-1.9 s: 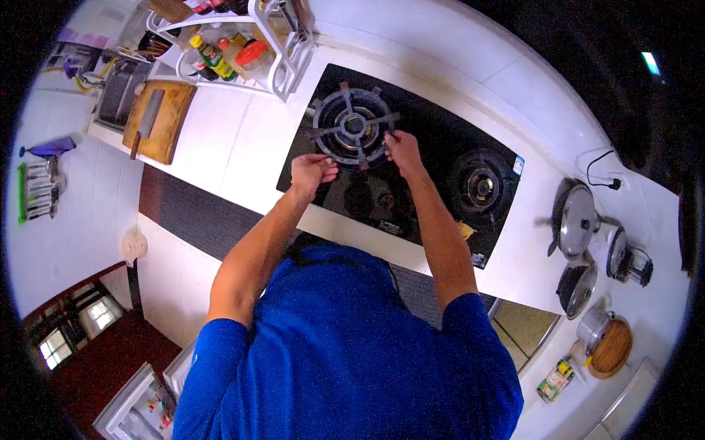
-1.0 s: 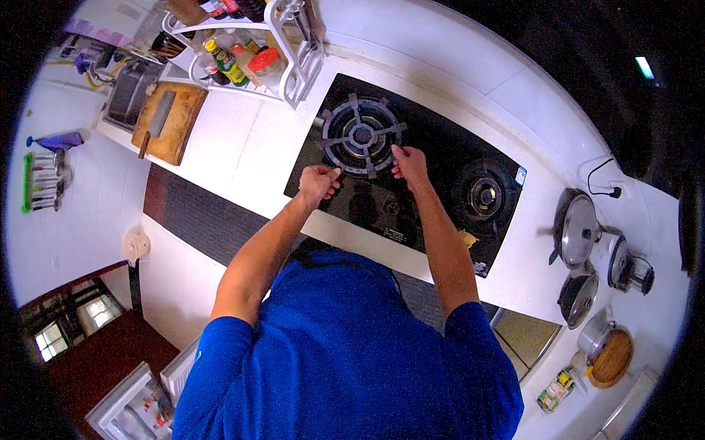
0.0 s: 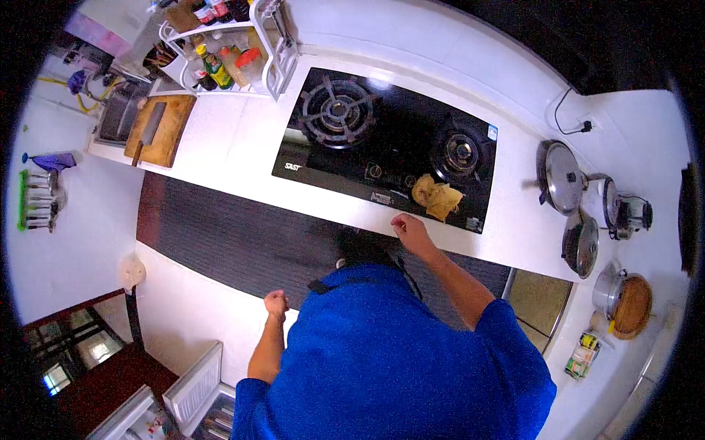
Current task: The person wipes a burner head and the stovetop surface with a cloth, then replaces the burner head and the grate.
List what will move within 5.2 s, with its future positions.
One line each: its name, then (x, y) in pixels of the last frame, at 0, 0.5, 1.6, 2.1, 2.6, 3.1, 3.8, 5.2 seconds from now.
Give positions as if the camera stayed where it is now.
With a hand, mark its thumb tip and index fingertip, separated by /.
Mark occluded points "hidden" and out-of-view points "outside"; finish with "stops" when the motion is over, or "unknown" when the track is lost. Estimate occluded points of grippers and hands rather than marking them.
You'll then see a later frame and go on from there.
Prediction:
black ring burner grate: (460, 148) (460, 148) (470, 149) (402, 194) (338, 255) (329, 259) (364, 256) (384, 254)
yellow cloth: (436, 197) (436, 197) (436, 197) (436, 197) (436, 197) (440, 209) (414, 214) (424, 211)
left hand: (282, 290)/(283, 290) (310, 315)/(310, 317) (371, 273)/(370, 273) (409, 249)/(399, 234) (359, 297)/(357, 285) (355, 302)/(345, 292) (391, 299)/(377, 289) (402, 303)/(384, 293)
right hand: (395, 227)/(395, 222) (445, 252)/(446, 250) (492, 169)/(489, 170) (440, 207)/(435, 208) (422, 227)/(420, 210) (461, 198)/(448, 192) (408, 219)/(422, 190) (418, 216)/(426, 189)

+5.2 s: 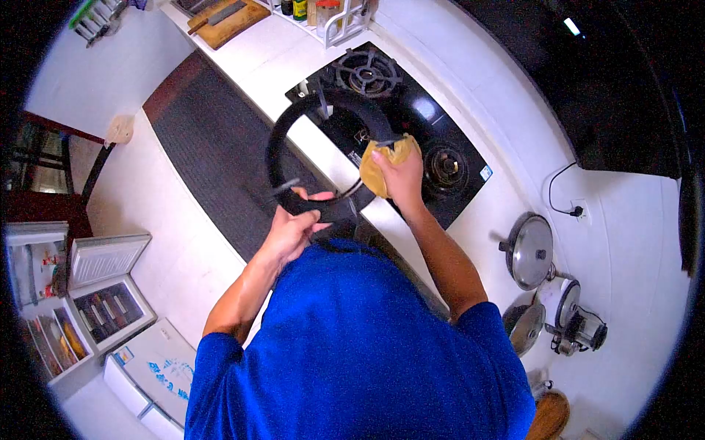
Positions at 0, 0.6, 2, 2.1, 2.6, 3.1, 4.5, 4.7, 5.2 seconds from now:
black ring burner grate: (328, 155) (320, 139) (309, 163) (296, 163) (300, 164) (303, 164) (306, 145) (299, 139) (305, 145)
yellow cloth: (384, 163) (373, 166) (401, 142) (420, 129) (373, 176) (375, 178) (356, 184) (359, 184) (372, 175)
left hand: (317, 216)/(308, 194) (312, 205)/(303, 182) (289, 223)/(285, 207) (277, 225)/(274, 209) (285, 234)/(276, 210) (285, 238)/(273, 213) (288, 211)/(280, 188) (285, 208)/(278, 186) (280, 210)/(276, 188)
right hand: (376, 157)/(395, 144) (371, 148)/(370, 154) (405, 145)/(402, 137) (426, 137)/(423, 124) (381, 174)/(376, 160) (379, 187)/(375, 167) (358, 211)/(343, 200) (364, 206)/(348, 201) (379, 199)/(366, 193)

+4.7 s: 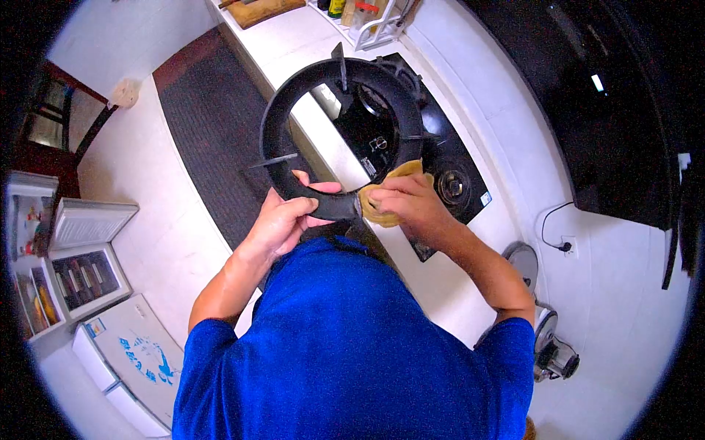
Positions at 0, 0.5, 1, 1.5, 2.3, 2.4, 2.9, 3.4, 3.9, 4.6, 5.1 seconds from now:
black ring burner grate: (342, 139) (346, 145) (357, 144) (354, 108) (338, 108) (337, 108) (349, 129) (367, 138) (352, 150) (358, 158) (368, 140)
yellow cloth: (388, 192) (403, 186) (393, 205) (368, 162) (417, 201) (407, 166) (406, 176) (427, 192) (407, 188) (401, 198) (416, 199)
left hand: (315, 204)/(310, 181) (309, 206)/(307, 182) (305, 186)/(317, 165) (323, 150)/(335, 143) (312, 163)/(318, 138) (305, 157)/(314, 136) (301, 151)/(308, 150) (311, 158)/(316, 157) (291, 154)/(294, 155) (298, 155)/(301, 158) (309, 151)/(312, 153)
right hand: (389, 214)/(378, 208) (407, 210)/(397, 203) (406, 209)/(399, 202) (371, 186)/(364, 169) (428, 167)/(435, 140) (401, 188)/(391, 173) (422, 176)/(419, 168) (384, 234)/(386, 227) (408, 213)/(410, 210) (408, 212)/(407, 208) (369, 227)/(372, 217)

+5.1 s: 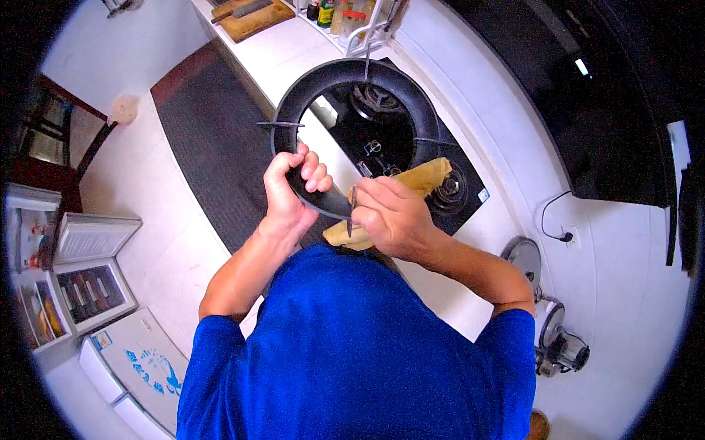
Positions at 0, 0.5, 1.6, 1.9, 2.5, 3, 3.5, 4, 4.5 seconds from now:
black ring burner grate: (355, 139) (347, 147) (355, 111) (332, 112) (366, 149) (326, 133) (342, 169) (342, 171) (314, 104)
yellow cloth: (403, 191) (397, 186) (370, 169) (365, 181) (346, 141) (385, 142) (346, 159) (367, 177) (351, 169)
left hand: (300, 153)/(303, 154) (287, 156)/(291, 158) (323, 140)/(342, 139) (313, 151)/(307, 145) (344, 175)/(344, 157) (310, 154)/(302, 147) (331, 174)/(332, 162) (330, 167)/(326, 162) (310, 129)/(298, 128)
right hand: (360, 222)/(362, 211) (379, 235)/(371, 232) (370, 182)/(365, 167) (373, 207)/(379, 197) (344, 145)/(353, 128) (393, 124)/(406, 110) (332, 142)/(339, 124) (371, 147)/(361, 123) (353, 163)/(357, 137)

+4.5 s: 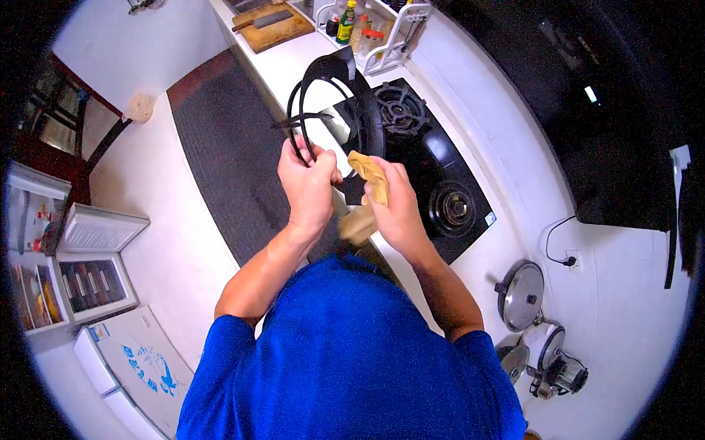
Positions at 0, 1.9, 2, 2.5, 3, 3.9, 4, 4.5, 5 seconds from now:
black ring burner grate: (336, 126) (327, 146) (327, 143) (335, 142) (329, 158) (340, 166) (343, 163) (346, 149) (343, 154)
yellow cloth: (367, 191) (374, 215) (364, 221) (357, 219) (382, 213) (361, 230) (363, 230) (367, 200) (363, 213)
left hand: (330, 151)/(319, 149) (323, 166)/(312, 165) (323, 166)/(311, 166) (336, 174)/(319, 169) (326, 170)/(315, 172) (341, 180)/(329, 176) (342, 181)/(329, 179) (338, 174)/(327, 170) (337, 175)/(326, 173)
right hand: (369, 185)/(374, 161) (373, 205)/(373, 187) (364, 203)/(367, 183) (356, 189)/(354, 180) (377, 199)/(366, 190) (355, 223)/(353, 206) (357, 219)/(355, 206) (371, 181)/(372, 171) (361, 192)/(368, 182)

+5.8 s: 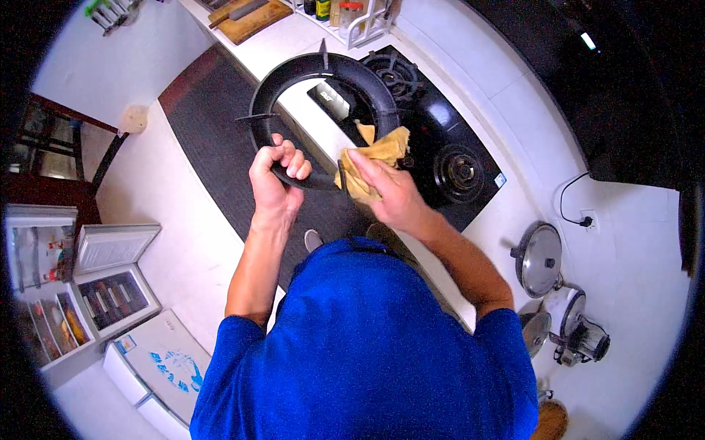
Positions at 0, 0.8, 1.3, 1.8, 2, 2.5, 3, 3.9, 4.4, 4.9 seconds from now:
black ring burner grate: (324, 122) (344, 131) (348, 131) (351, 133) (353, 129) (357, 104) (335, 116) (351, 123) (354, 121) (352, 127)
yellow cloth: (374, 159) (391, 169) (414, 164) (419, 152) (406, 161) (423, 140) (385, 182) (399, 158) stops
left hand: (282, 148)/(279, 143) (297, 154)/(298, 152) (279, 122)/(303, 116) (295, 138)/(304, 133) (299, 139)/(308, 132) (260, 154)/(324, 123) (323, 153)/(321, 148) (310, 159)/(312, 155) (308, 150)/(311, 147) (303, 152)/(305, 153)
right hand: (367, 183)/(360, 144) (370, 204)/(358, 188) (391, 196)/(382, 183) (401, 181)/(391, 168) (383, 196)/(372, 184) (398, 160)/(398, 147) (392, 184)/(392, 159) (384, 195)/(363, 160) (380, 197)/(371, 175) (397, 198)/(384, 181)

